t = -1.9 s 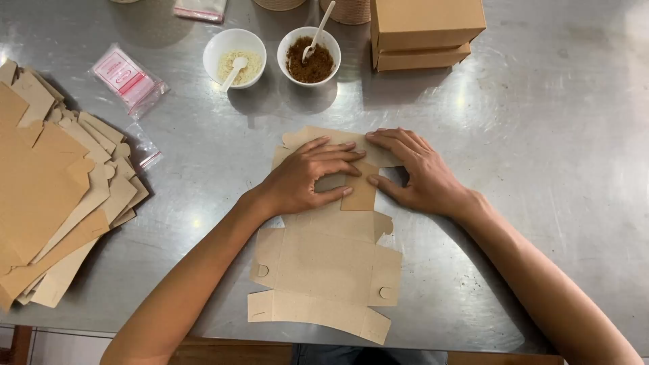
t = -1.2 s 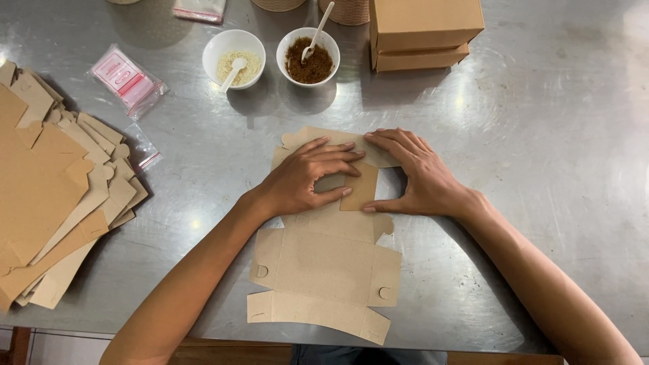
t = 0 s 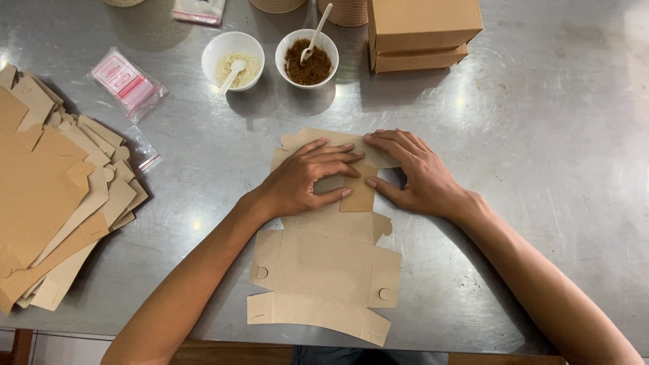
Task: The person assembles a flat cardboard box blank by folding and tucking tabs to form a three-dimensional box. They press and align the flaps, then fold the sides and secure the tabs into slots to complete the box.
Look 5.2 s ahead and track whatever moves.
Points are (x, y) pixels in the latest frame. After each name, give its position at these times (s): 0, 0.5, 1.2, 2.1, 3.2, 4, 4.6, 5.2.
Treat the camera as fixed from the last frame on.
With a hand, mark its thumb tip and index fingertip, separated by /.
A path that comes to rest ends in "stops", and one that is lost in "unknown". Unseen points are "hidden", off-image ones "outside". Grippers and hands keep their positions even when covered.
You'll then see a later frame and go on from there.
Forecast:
brown cardboard box blank: (326, 232) (327, 231) (327, 230) (327, 230) (328, 229) (327, 231) (398, 243) (399, 243)
left hand: (352, 194)/(359, 178) (352, 194)/(358, 178) (353, 193)/(359, 177) (353, 194)/(358, 178) (348, 181)/(354, 164) (284, 147)/(275, 145) (343, 181)/(355, 171) (360, 194)/(355, 167)
right hand: (369, 180)/(366, 141) (365, 213)/(365, 139) (375, 168)/(367, 141) (366, 214)/(365, 139) (365, 205)/(366, 140) (365, 201)/(359, 147) (375, 180)/(363, 162) (372, 180)/(364, 150)

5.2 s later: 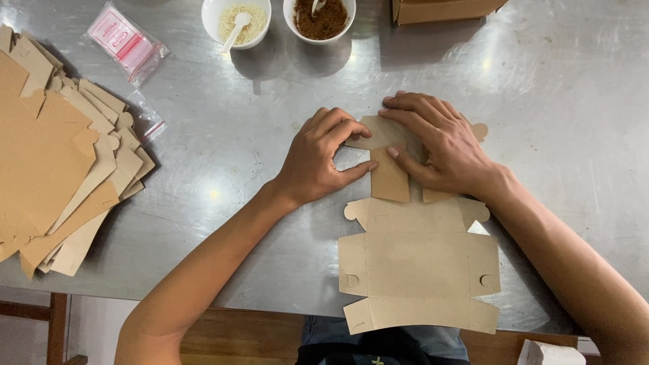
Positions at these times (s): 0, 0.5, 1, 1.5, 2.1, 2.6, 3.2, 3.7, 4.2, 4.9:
left hand: (376, 165)/(370, 135) (375, 165)/(371, 134) (380, 198)/(382, 126) (381, 200)/(380, 123) (376, 171)/(377, 124) (377, 159)/(376, 128) (376, 162)/(373, 134) (373, 160)/(372, 131) (376, 171)/(375, 129) (375, 155)/(374, 129)
right hand: (390, 149)/(381, 115) (389, 150)/(381, 122) (390, 151)/(381, 122) (390, 150)/(380, 122) outside unknown

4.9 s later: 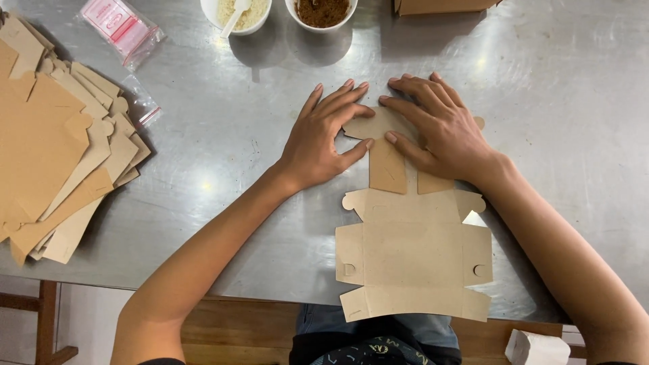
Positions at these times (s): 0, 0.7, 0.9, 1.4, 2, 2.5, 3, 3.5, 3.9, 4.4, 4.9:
left hand: (374, 143)/(374, 117) (378, 189)/(378, 108) (378, 189)/(378, 107) (379, 188)/(378, 107) (374, 144)/(374, 100) (376, 167)/(374, 105) (377, 182)/(376, 106) (376, 162)/(373, 105) (375, 144)/(373, 105) (377, 180)/(375, 103) (404, 194)/(365, 164)
right hand: (388, 135)/(382, 99) (389, 134)/(383, 104) (389, 134)/(383, 105) (390, 135)/(383, 104) (389, 133)/(383, 104) (389, 134)/(383, 104) (389, 134)/(384, 104) (390, 134)/(382, 104) (390, 134)/(382, 104) (389, 134)/(383, 104) (436, 168)/(482, 168)

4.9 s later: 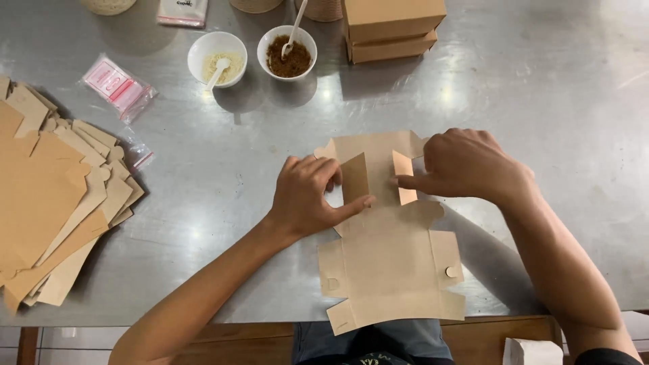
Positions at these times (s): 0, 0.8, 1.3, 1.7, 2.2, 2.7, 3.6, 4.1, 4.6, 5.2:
brown cardboard box blank: (383, 223) (393, 155) (331, 174) (332, 180) stops
left hand: (372, 207)/(338, 184) (260, 141)/(253, 134) (317, 193)/(312, 199) (357, 212)/(343, 199) (343, 210)/(348, 201) (345, 208)/(345, 200) stops
right hand: (398, 182)/(437, 179) (458, 106)/(478, 96) (384, 190)/(367, 198) (363, 200)/(348, 171) (374, 194)/(357, 167) (374, 203)/(358, 170) (369, 240)/(350, 178) (374, 193)/(356, 165) (374, 204)/(357, 167) (373, 228)/(352, 168)

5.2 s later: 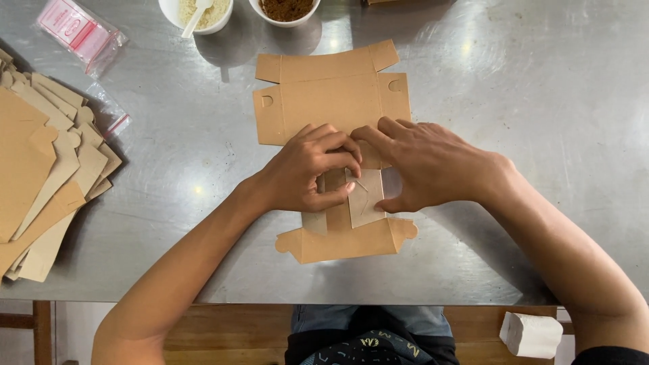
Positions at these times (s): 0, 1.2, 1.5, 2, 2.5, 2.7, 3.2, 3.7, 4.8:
left hand: (353, 187)/(350, 179) (351, 188)/(351, 179) (351, 189)/(351, 179) (352, 189)/(350, 180) (354, 187)/(350, 178) (352, 171)/(352, 169) (339, 137)/(325, 143) (302, 178)/(316, 129) (310, 227)/(327, 128)
right hand: (380, 212)/(360, 140) (386, 177)/(356, 134) (387, 187)/(357, 134) (384, 200)/(356, 138) (382, 224)/(352, 139) (365, 198)/(353, 142) (340, 211)/(328, 196) (325, 201)/(317, 196) (326, 199)/(317, 195)

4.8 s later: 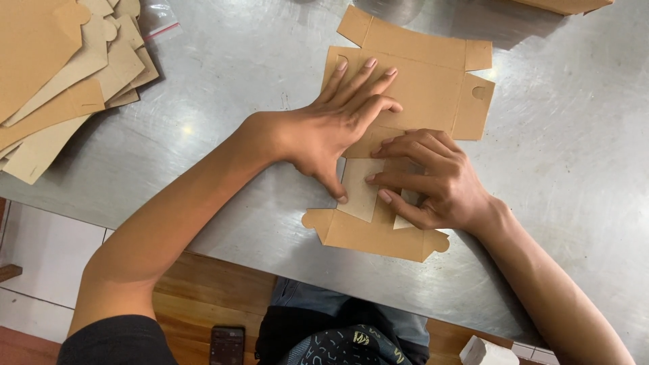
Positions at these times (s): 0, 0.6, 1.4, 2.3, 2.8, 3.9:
left hand: (342, 209)/(395, 112) (343, 202)/(407, 101) (348, 207)/(409, 97) (367, 174)/(412, 104) (350, 199)/(409, 108) (350, 166)/(407, 115)

